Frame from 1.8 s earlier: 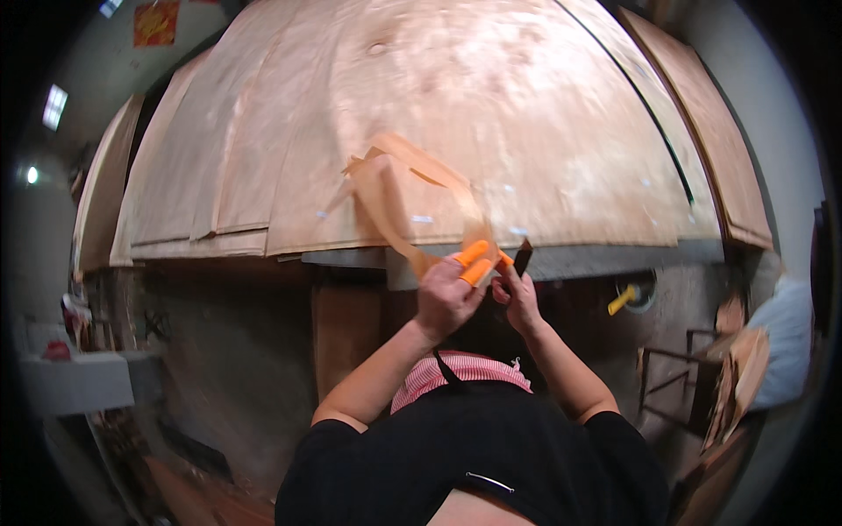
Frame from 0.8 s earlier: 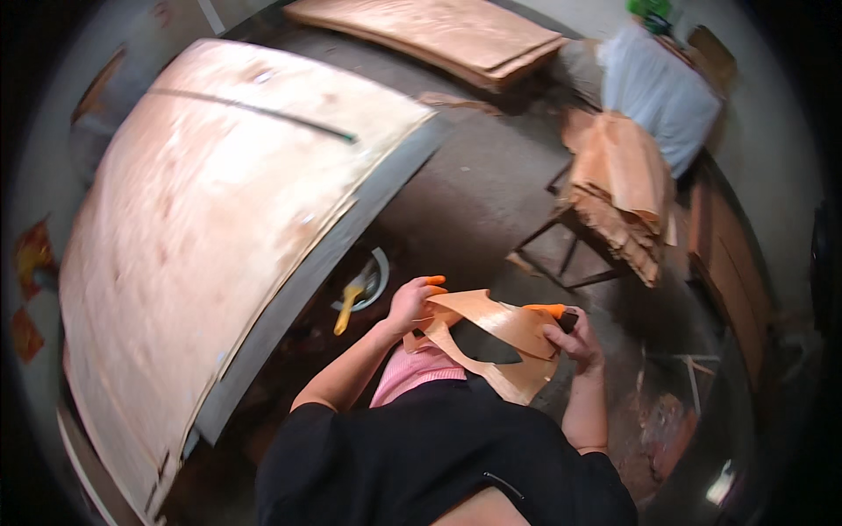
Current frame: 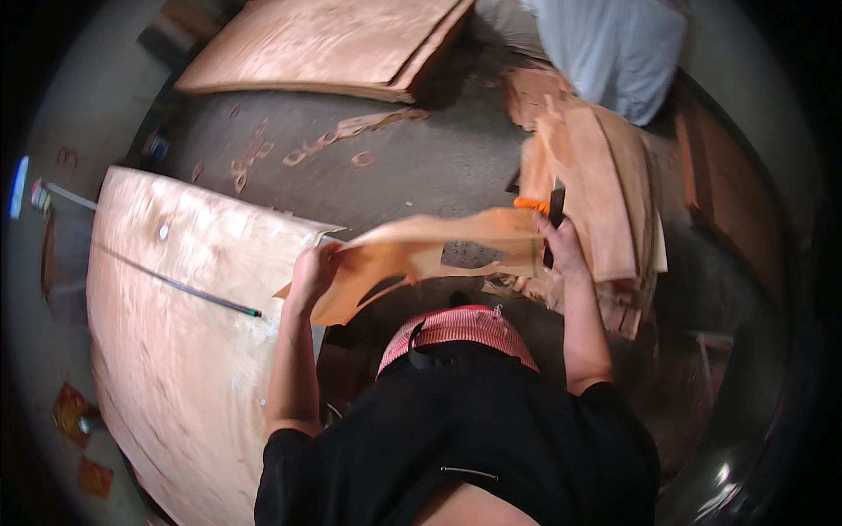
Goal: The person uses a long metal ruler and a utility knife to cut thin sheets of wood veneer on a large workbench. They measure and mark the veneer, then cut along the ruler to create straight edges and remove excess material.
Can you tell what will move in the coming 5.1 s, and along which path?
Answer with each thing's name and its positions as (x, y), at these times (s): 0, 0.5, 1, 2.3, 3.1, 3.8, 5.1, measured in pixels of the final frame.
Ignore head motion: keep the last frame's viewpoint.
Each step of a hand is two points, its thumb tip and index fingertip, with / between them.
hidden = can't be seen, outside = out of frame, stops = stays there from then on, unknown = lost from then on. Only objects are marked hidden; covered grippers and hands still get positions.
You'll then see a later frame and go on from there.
thin veneer sheet with cut-out holes: (421, 250) (335, 126) (314, 73) (214, 100) (144, 142) (108, 228) (157, 239)
dark utility knife: (555, 217) (433, 60) (364, 14) (214, 89) (137, 126) (100, 206) (163, 213)
left hand: (343, 251)/(343, 252) (295, 170)/(300, 170) (277, 130)/(280, 126) (206, 136)/(208, 134) (156, 171)/(153, 170) (120, 247)/(117, 250) (184, 243)/(180, 257)
right hand: (535, 216)/(528, 211) (417, 65)/(418, 67) (356, 24)/(359, 26) (211, 92)/(213, 96) (136, 130)/(137, 131) (100, 213)/(103, 214) (163, 205)/(164, 213)

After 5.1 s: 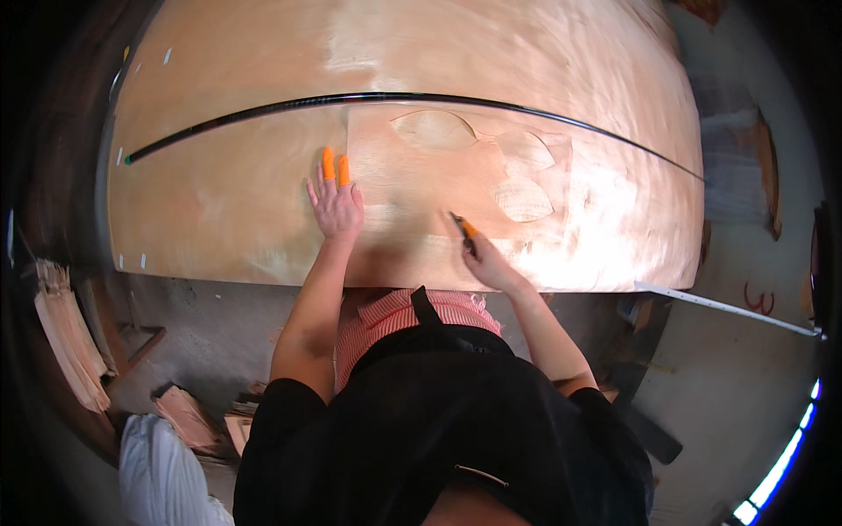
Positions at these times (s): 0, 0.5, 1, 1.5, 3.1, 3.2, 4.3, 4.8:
thin veneer sheet with cut-out holes: (454, 178) (461, 179) (461, 182) (455, 179) (445, 181) (444, 181) (439, 178) (436, 240)
dark utility knife: (464, 233) (381, 204) (391, 220) (475, 197) (455, 229) (455, 228) (463, 166) (449, 299)
left hand: (356, 187)/(342, 159) (348, 188)/(344, 161) (360, 188)/(352, 163) (370, 194)/(353, 165) (394, 201)/(401, 173) (394, 201)/(401, 173) (395, 201)/(410, 190) (395, 215)/(399, 202)
right hand: (464, 251)/(465, 234) (392, 225)/(389, 215) (410, 244)/(399, 223) (506, 191)/(486, 193) (463, 256)/(465, 243) (462, 256)/(464, 242) (481, 178)/(476, 166) (463, 302)/(455, 291)

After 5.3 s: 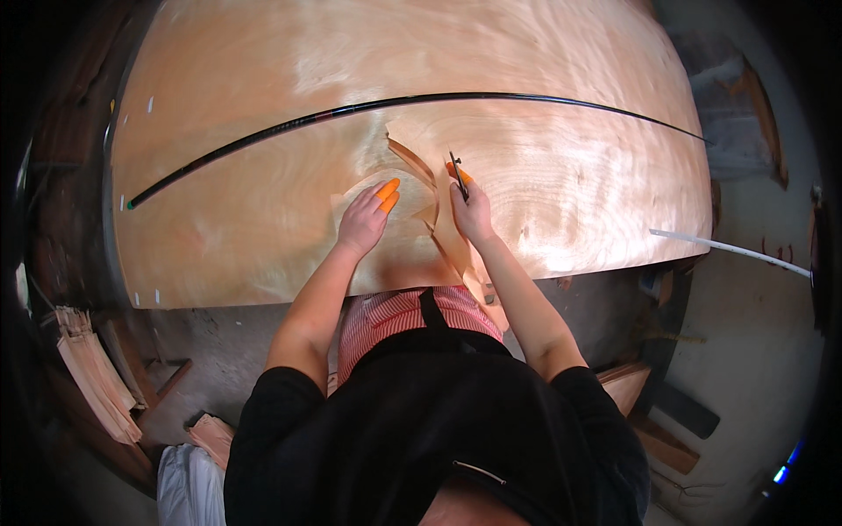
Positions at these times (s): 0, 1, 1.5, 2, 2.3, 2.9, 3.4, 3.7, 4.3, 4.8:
thin veneer sheet with cut-out holes: (447, 224) (454, 277) (488, 302) (488, 302) (488, 302) hidden hidden hidden hidden hidden
dark utility knife: (459, 178) (466, 299) (544, 318) (690, 255) (680, 270) (571, 207) (590, 215) (607, 234) (489, 230) (441, 194)
long white tape strand: (733, 249) (733, 249) (733, 249) (735, 248) (777, 268) (766, 240) stops
short white tape piece: hidden hidden hidden hidden hidden hidden (558, 219) (584, 273) (471, 223) (446, 241)
left hand: (385, 209)/(397, 195) (395, 202)/(399, 190) (395, 225)/(386, 201) (391, 228)/(373, 194) (399, 228)/(376, 197) (405, 229)/(391, 194) (403, 230)/(392, 198) (402, 227)/(387, 208) (422, 240)/(420, 206) (435, 240)/(431, 204)
right hand: (455, 186)/(455, 179) (468, 309)/(472, 307) (540, 326)/(539, 332) (685, 241)/(688, 231) (678, 255)/(673, 242) (574, 190)/(570, 186) (582, 206)/(576, 200) (603, 222)/(601, 229) (476, 233)/(472, 233) (440, 207)/(445, 200)

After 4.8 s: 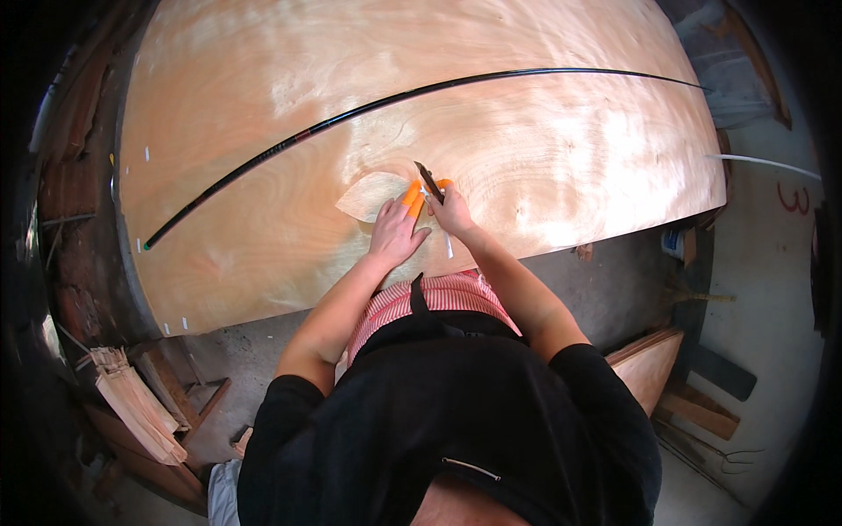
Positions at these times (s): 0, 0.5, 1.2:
dark utility knife: (432, 185) (455, 213) (437, 198)
short white tape piece: (443, 230) (439, 213) (423, 199)
left hand: (429, 231)/(419, 197) (430, 236)/(427, 200) (378, 242)/(364, 212)
right hand: (432, 198)/(436, 190) (454, 230)/(457, 229) (426, 213)/(426, 216)

